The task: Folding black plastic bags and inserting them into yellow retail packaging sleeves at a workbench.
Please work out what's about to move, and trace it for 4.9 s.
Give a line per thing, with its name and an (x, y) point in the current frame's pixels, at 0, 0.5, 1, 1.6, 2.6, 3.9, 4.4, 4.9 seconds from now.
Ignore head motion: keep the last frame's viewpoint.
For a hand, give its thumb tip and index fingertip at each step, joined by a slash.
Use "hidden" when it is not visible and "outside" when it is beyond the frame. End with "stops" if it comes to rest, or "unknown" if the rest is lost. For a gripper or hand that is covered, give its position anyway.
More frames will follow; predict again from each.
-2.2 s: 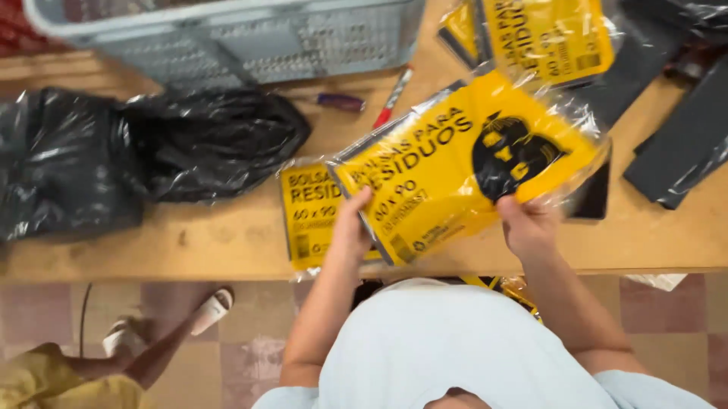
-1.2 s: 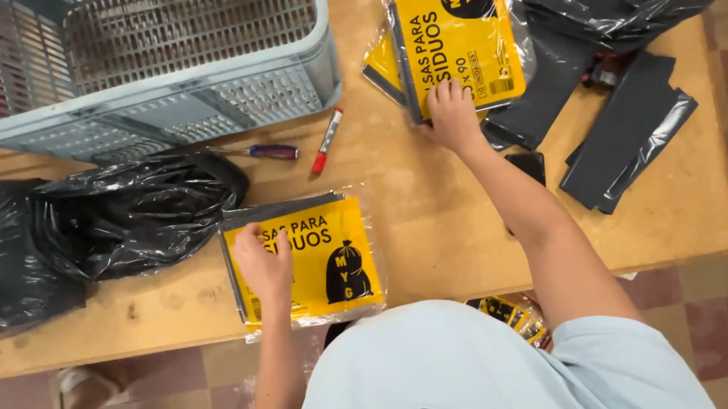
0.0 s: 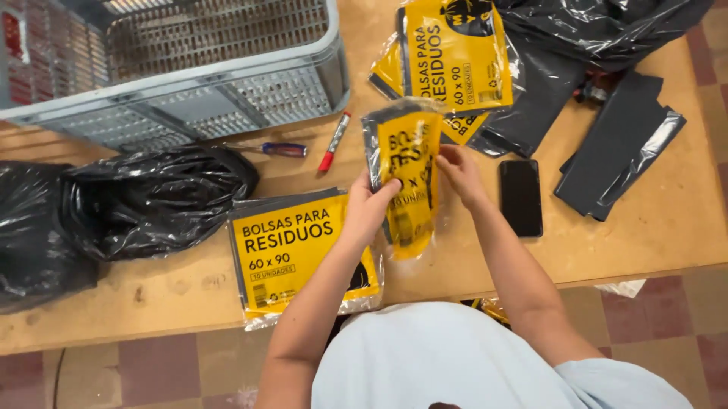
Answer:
yellow trash bag packet: (406, 176) (321, 263) (207, 318) (198, 357) (297, 250) (279, 251) stops
left hand: (402, 185)/(395, 168) (289, 244)/(313, 240) (175, 270)/(190, 262) (167, 290)/(168, 285) (257, 260)/(258, 252) (256, 255)/(248, 249) (256, 256)/(241, 251) (248, 267)/(238, 266)
right hand: (433, 157)/(437, 145) (397, 225)/(403, 244) (343, 276)/(365, 296) (363, 320)/(366, 311) (386, 212)/(380, 210) (308, 247)/(330, 243) (320, 237)/(347, 233) (317, 246)/(339, 236)

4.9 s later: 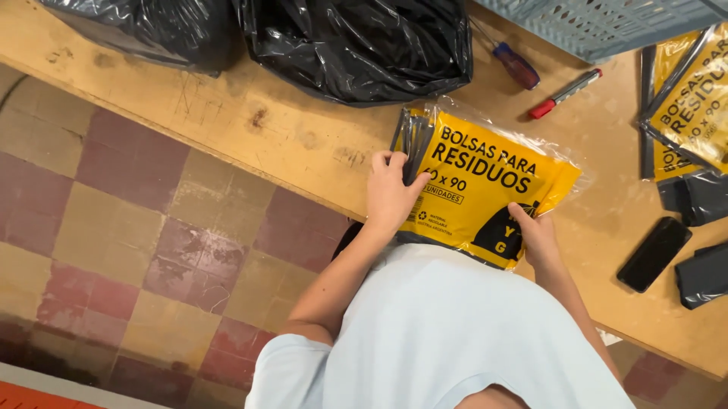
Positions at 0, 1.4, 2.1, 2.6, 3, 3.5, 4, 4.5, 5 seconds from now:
yellow trash bag packet: (694, 100) (694, 100) (694, 100) outside (694, 90) (630, 101) (671, 112) (693, 253) (464, 178)
yellow trash bag packet: (665, 159) (665, 159) (665, 159) (706, 96) (645, 38) (675, 29) hidden hidden hidden
left hand: (428, 175)/(406, 163) (433, 168)/(413, 150) (575, 162)/(582, 138) (661, 164)/(673, 161) (568, 121)/(560, 130) (590, 180)/(623, 152) (622, 194)/(628, 163) (614, 197)/(620, 200) (446, 137)/(440, 106)
right hand: (503, 197)/(514, 195) (493, 195)/(511, 196) (647, 141)/(675, 129) (715, 106)/(719, 95) (668, 140)/(655, 135) (708, 35)/(701, 22) outside outside (561, 211)/(556, 214)

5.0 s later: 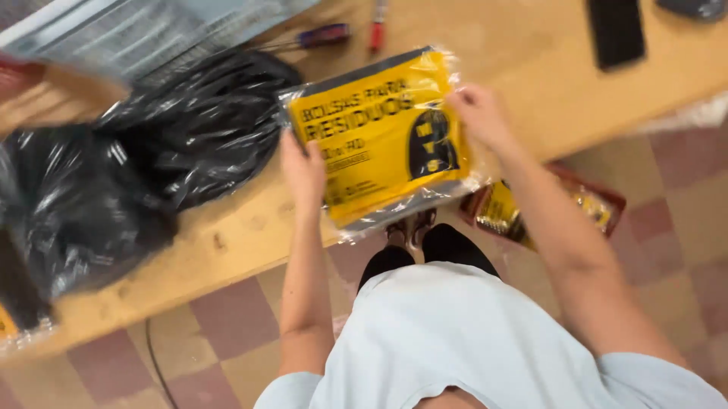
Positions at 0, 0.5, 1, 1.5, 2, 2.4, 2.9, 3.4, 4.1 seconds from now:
yellow trash bag packet: hidden (555, 214) (555, 214) (555, 217) (594, 232) (595, 258) (468, 248) (385, 181) (374, 82)
left hand: (314, 142)/(289, 129) (548, 237)/(552, 225) (550, 292)/(548, 286) (523, 250)/(521, 248) (565, 255)/(545, 254) (613, 268)/(608, 247) (470, 257)/(479, 236) (295, 249)/(289, 239) (216, 136)/(228, 163)
right hand: (451, 96)/(454, 101) (513, 268)/(517, 265) (568, 269)/(574, 267) (564, 223)/(570, 226) (605, 244)/(601, 244) (636, 278)/(624, 280) (518, 177)/(491, 164) (478, 57)/(478, 59) outside

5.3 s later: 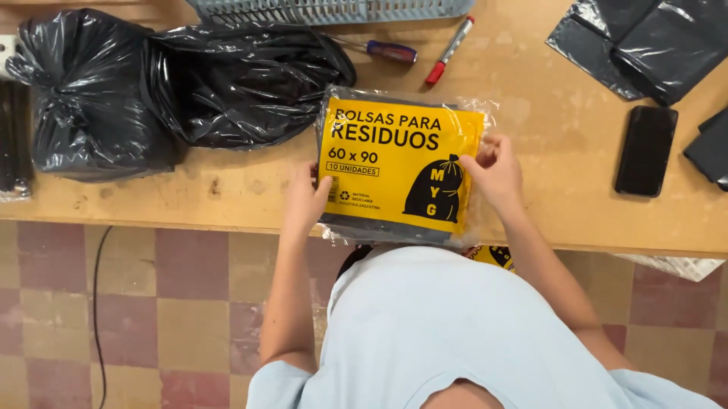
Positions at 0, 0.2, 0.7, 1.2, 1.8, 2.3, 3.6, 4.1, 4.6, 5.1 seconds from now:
yellow trash bag packet: (400, 168) (399, 167) (409, 166) (403, 171) (381, 190) (458, 177) (482, 193) (280, 123) (295, 149) (322, 176)
open black plastic bag: (250, 89) (250, 89) (250, 89) (250, 89) (250, 89) (246, 80) (278, 148) (278, 148) (267, 231) (290, 236)
left hand: (333, 177)/(321, 165) (336, 178)/(321, 163) (345, 189)/(328, 186) (366, 174)/(337, 172) (336, 198)/(322, 191) (322, 114)/(295, 94) (407, 209)/(389, 189) (229, 141)/(215, 140) (283, 258)/(280, 253) (239, 175)/(246, 176)
right hand: (459, 161)/(484, 143) (467, 156)/(474, 157) (483, 142)/(480, 148) (431, 164)/(442, 165) (414, 194)/(419, 196) (492, 188)/(488, 175) (528, 213)/(520, 192) (302, 123)/(314, 118) (311, 144)/(325, 130) (347, 176)/(346, 147)

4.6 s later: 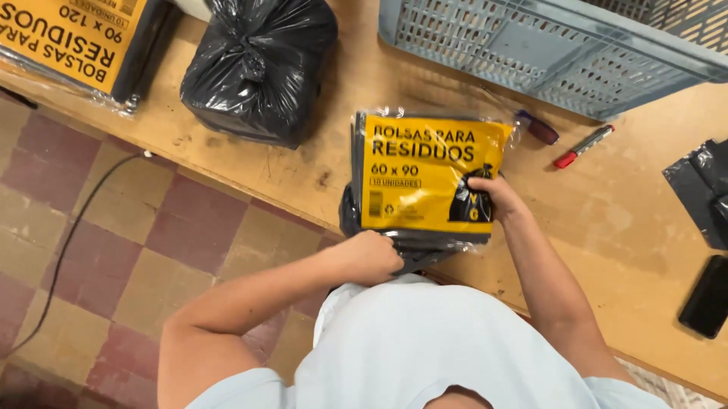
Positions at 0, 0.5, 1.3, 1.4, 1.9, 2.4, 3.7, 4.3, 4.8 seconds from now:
yellow trash bag packet: (430, 178) (438, 211) (465, 205) (469, 207) (495, 208) (534, 181) (551, 197) (554, 202) (484, 212)
open black plastic bag: (381, 244) (375, 250) (398, 209) (396, 206) (433, 162) (452, 166) (476, 202) (469, 193) (409, 175)
left hand: (390, 276)/(385, 270) (346, 175)/(349, 178) (443, 102)/(434, 114) (441, 92)/(435, 104) (457, 205)/(451, 186) (516, 234)/(511, 202) (546, 265)/(541, 263) (409, 233)/(410, 243) (434, 303)/(419, 302)
right hand: (456, 182)/(462, 172) (468, 221)/(470, 193) (481, 212)/(481, 204) (483, 217)/(483, 209) (483, 209)/(490, 208) (488, 207)/(492, 207) (493, 207)/(491, 204) (477, 211)/(476, 213) (474, 208)/(472, 210)

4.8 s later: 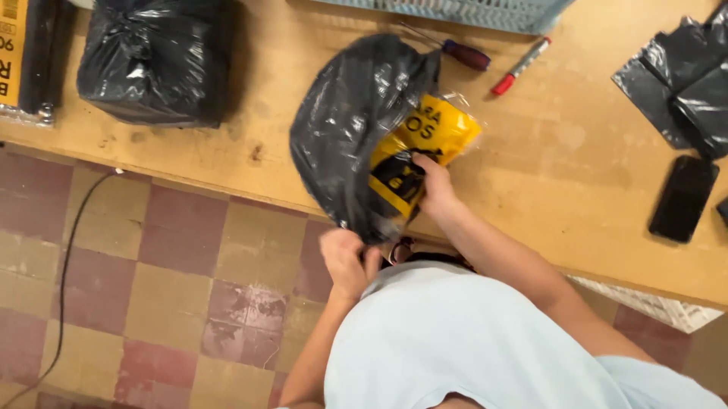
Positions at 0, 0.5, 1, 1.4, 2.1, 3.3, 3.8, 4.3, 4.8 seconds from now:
yellow trash bag packet: (419, 150) (401, 145) (399, 144) (413, 106) (413, 106) (413, 106) hidden hidden hidden
open black plastic bag: (353, 131) (331, 113) (324, 124) (310, 103) (356, 95) (279, 7) (279, 7) hidden hidden
bunch of yellow trash bag packets: hidden hidden (577, 323) (577, 323) (577, 323) (577, 323) (577, 323) (573, 365) (540, 345)
left hand: (377, 251)/(365, 253) (402, 227)/(391, 216) (385, 227)/(385, 220) (377, 207)/(368, 212) (408, 172)/(412, 155) (376, 202)/(395, 173) (500, 394)/(497, 380) (517, 338)/(517, 322) (541, 334)/(539, 318)
right hand: (410, 148)/(414, 153) (397, 144)/(414, 142) (438, 140)/(441, 151) (449, 47)/(453, 72) (411, 186)/(383, 142) (495, 250)/(494, 245) (512, 404)/(515, 399) (514, 358)/(527, 372) (516, 334)/(525, 344)

